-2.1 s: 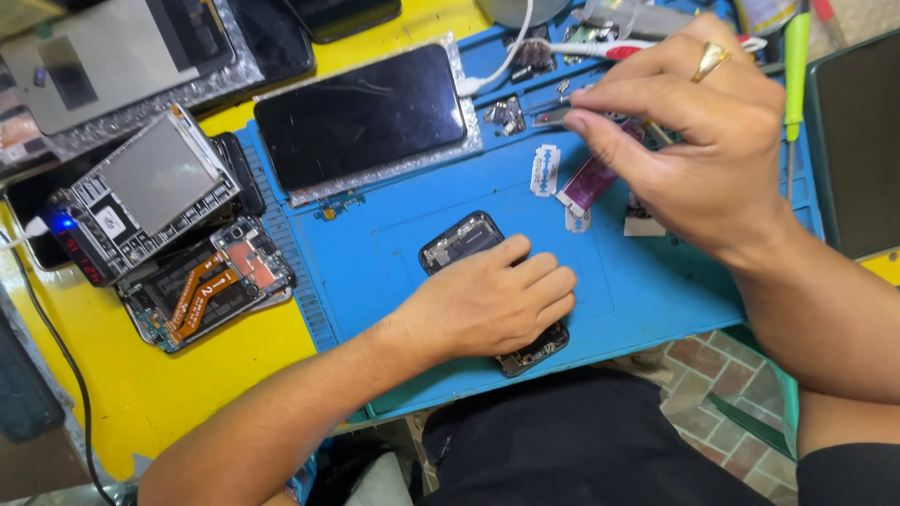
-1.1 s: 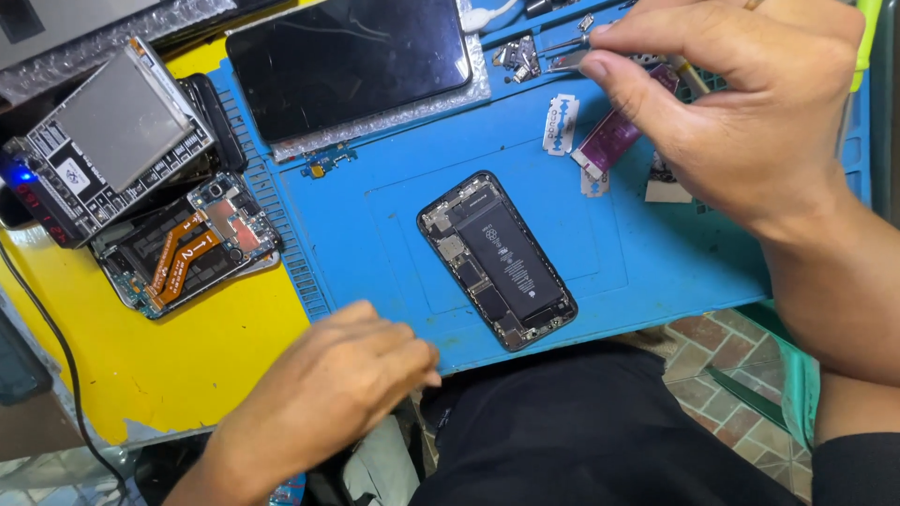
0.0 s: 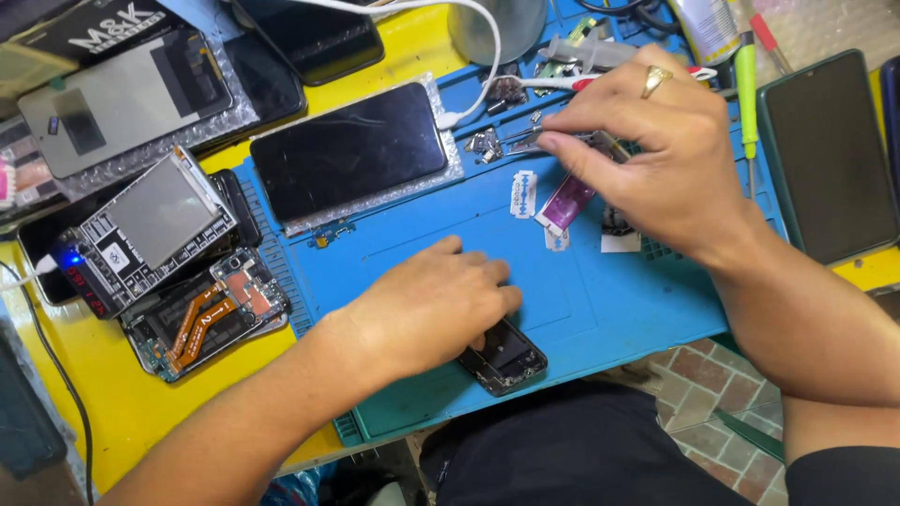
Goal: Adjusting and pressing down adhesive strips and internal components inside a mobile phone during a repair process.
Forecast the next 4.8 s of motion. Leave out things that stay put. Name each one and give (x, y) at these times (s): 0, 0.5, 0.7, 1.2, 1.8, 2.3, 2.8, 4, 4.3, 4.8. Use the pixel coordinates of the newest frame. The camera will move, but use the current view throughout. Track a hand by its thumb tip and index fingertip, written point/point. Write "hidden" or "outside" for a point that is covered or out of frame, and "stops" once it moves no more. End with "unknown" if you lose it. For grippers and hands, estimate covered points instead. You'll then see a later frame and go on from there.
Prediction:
opened black iPhone with exposed battery: (481, 320) (475, 308) (467, 297) (452, 290) stops
silver-handled craft knife: (584, 132) (592, 128) (577, 133) (555, 153) (550, 294) (568, 298) (538, 316) (515, 320) stops
left hand: (480, 327)/(483, 318) (460, 304)/(465, 284) (445, 302)/(439, 273) (418, 343)/(404, 284) (458, 372)/(448, 341) (435, 349)/(446, 337) (426, 345)/(444, 336) (439, 353)/(437, 323) stops
right hand: (535, 131)/(550, 131) (539, 135)/(552, 129) (528, 145)/(542, 139) (538, 166)/(535, 146) (529, 348)/(495, 333) (541, 347)/(511, 333) (508, 355)/(485, 345) (478, 358)/(467, 343) stops

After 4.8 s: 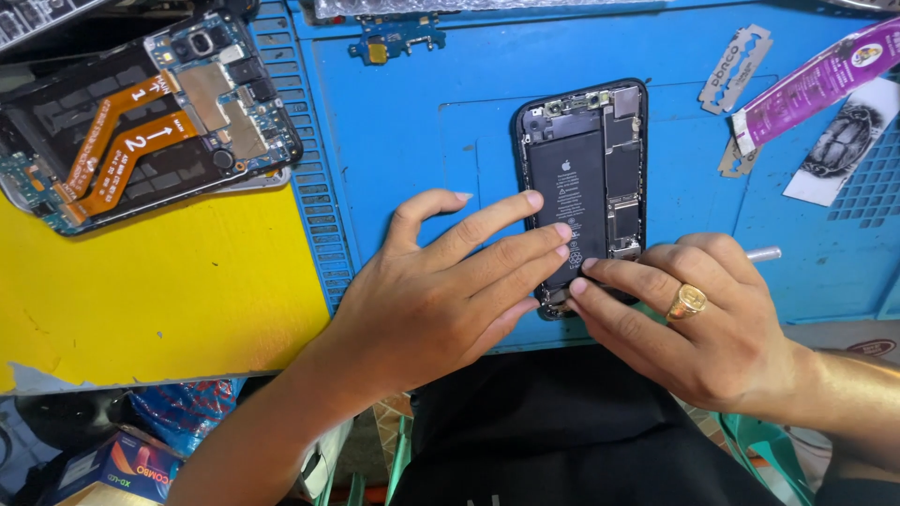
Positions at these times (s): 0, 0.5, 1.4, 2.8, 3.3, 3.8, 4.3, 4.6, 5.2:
opened black iPhone with exposed battery: (581, 198) (580, 199) (581, 199) (581, 200) (579, 200) (574, 201) (592, 212) (599, 225) (599, 225)
silver-handled craft knife: (675, 270) (677, 267) (680, 271) (690, 277) (693, 260) (696, 240) (831, 258) outside outside
left hand: (536, 289)/(562, 252) (540, 292)/(564, 253) (534, 291)/(575, 242) (541, 299)/(581, 243) (543, 301)/(583, 244) (539, 307)/(578, 231) (603, 287)/(585, 269) (564, 246)/(471, 273) unknown
right hand: (584, 308)/(578, 287) (584, 305)/(583, 285) (587, 304)/(584, 286) (586, 305)/(590, 284) (587, 297)/(589, 274) (586, 277)/(589, 254) (658, 304)/(647, 266) (727, 192)/(763, 175) (879, 182)/outside

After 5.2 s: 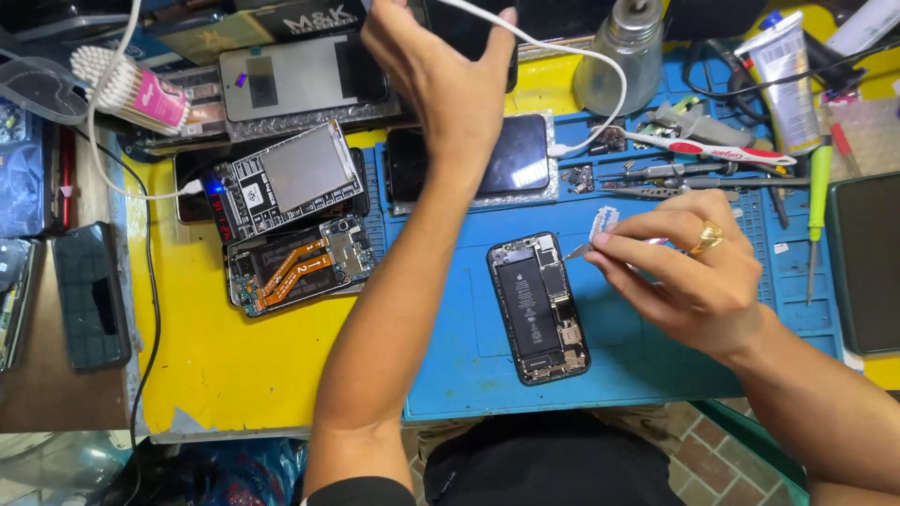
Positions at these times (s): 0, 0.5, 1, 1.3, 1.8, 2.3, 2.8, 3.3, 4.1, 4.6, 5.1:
opened black iPhone with exposed battery: (539, 308) (539, 308) (539, 308) (537, 305) (524, 291) (532, 295) (531, 294) (539, 293) (529, 283) (512, 301) (534, 292)
silver-handled craft knife: (644, 243) (654, 249) (646, 238) (601, 267) (573, 266) (557, 255) (560, 272) (664, 200) (681, 182) (673, 212) (600, 325)
left hand: (507, 21)/outside outside (477, 87)/(429, 56) (533, 284)/(529, 262) (507, 342)/(489, 324) (533, 368)/(521, 326) (531, 366)/(521, 323) (530, 341)/(579, 302) (531, 307)/(570, 228) (467, 319)/(482, 300) (501, 353)/(500, 317)
right hand: (589, 253)/(599, 241) (600, 257)/(610, 244) (598, 245)/(601, 233) (561, 277)/(547, 261) (551, 273)/(537, 260) (524, 266)/(513, 257) (529, 287)/(520, 274) (628, 189)/(632, 180) (669, 190)/(668, 173) (651, 244)/(633, 221) (578, 347)/(553, 329)

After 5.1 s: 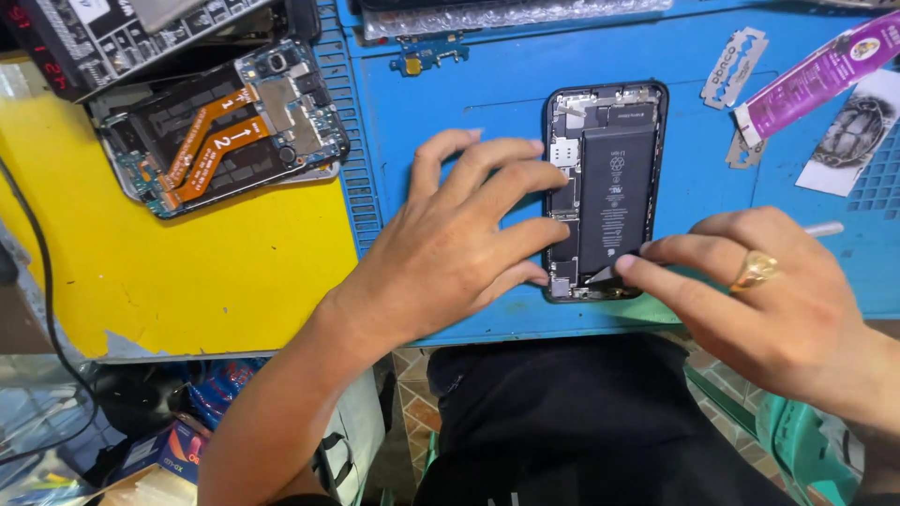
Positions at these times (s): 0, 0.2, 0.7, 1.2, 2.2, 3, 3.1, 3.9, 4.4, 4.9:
opened black iPhone with exposed battery: (605, 193) (618, 181) stops
silver-handled craft knife: (717, 252) (723, 244) (712, 255) (718, 244) (722, 208) (725, 150) (726, 149) (717, 110) stops
left hand: (543, 279)/(552, 234) (572, 281)/(577, 225) (573, 270)/(575, 226) (573, 268)/(575, 226) (573, 270)/(600, 182) (591, 287)/(593, 254) stops
right hand: (671, 282)/(632, 252) (650, 290)/(625, 261) (623, 289)/(611, 268) (620, 281)/(610, 260) (614, 236)/(616, 218) (600, 179)/(606, 162) (599, 175)/(604, 158) (590, 149)/(596, 128) (595, 141)/(597, 122) (596, 138)/(598, 123)

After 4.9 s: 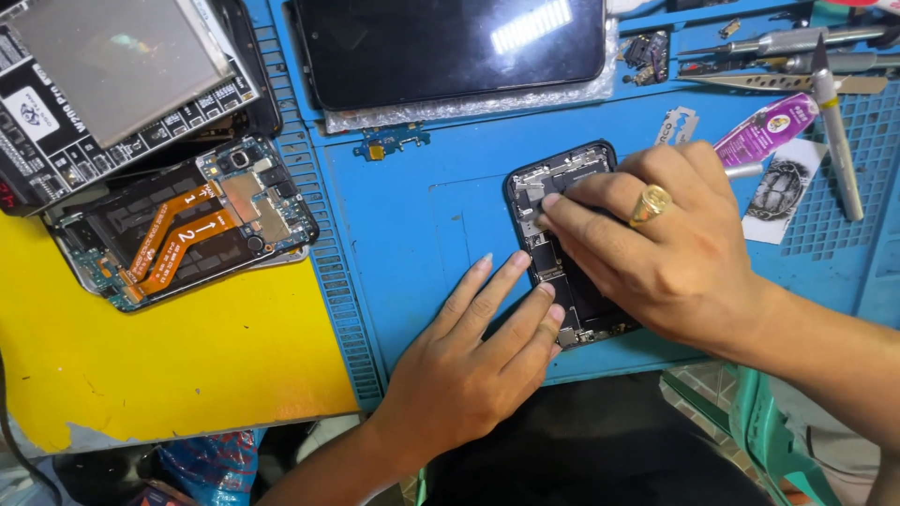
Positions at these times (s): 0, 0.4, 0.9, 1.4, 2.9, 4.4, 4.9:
opened black iPhone with exposed battery: (575, 245) (576, 246) (576, 249) (580, 249) (580, 261) (485, 218) (485, 224)
silver-handled craft knife: (654, 186) (656, 196) (656, 186) (669, 172) outside (693, 302) (695, 309)
left hand: (559, 344)/(556, 319) (559, 344)/(559, 320) (560, 346)/(560, 321) (562, 351)/(561, 325) (597, 244)/(620, 246) (489, 243)/(473, 158) (487, 251)/(473, 171)
right hand: (551, 213)/(552, 202) (552, 216)/(553, 204) (545, 204)/(548, 196) (567, 185)/(580, 180) (848, 8)/(871, 12) (624, 357)/(606, 332) (623, 360)/(606, 336)

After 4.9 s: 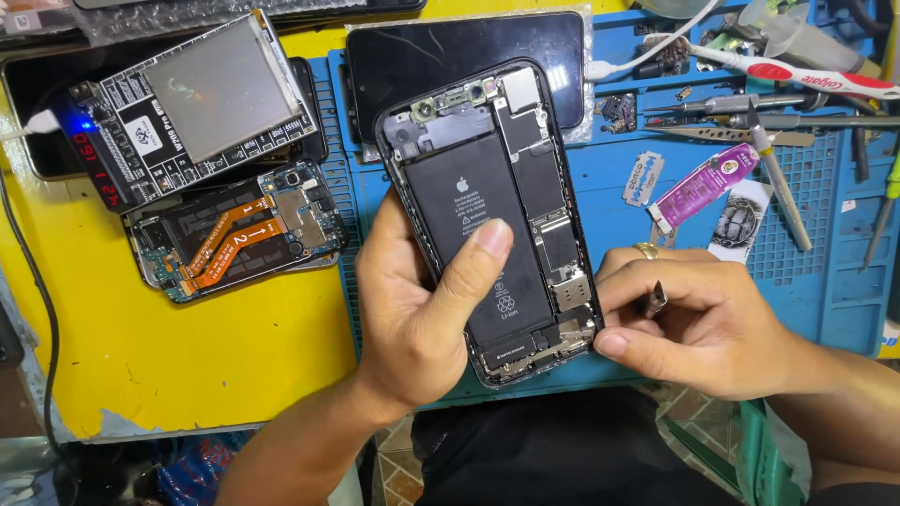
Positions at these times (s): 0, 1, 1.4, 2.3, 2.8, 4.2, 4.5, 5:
opened black iPhone with exposed battery: (491, 222) (503, 231) (500, 231) (642, 370) (645, 379) (622, 294) (622, 294) (616, 287)
silver-handled craft knife: (657, 298) (659, 313) (656, 312) (701, 216) (667, 224) (716, 223) (718, 224) (690, 234)
left hand: (492, 231)/(483, 180) (498, 233)/(497, 189) (499, 235)/(495, 197) (601, 374)/(550, 412) (634, 391)/(575, 454) (621, 321)/(600, 376) (622, 321)/(598, 378) (612, 311)/(596, 368)
right hand: (600, 341)/(587, 322) (601, 357)/(593, 339) (599, 354)/(592, 340) (638, 246)/(639, 286) (617, 257)/(598, 285) (628, 265)/(609, 231) (634, 266)/(613, 232) (631, 242)/(633, 219)

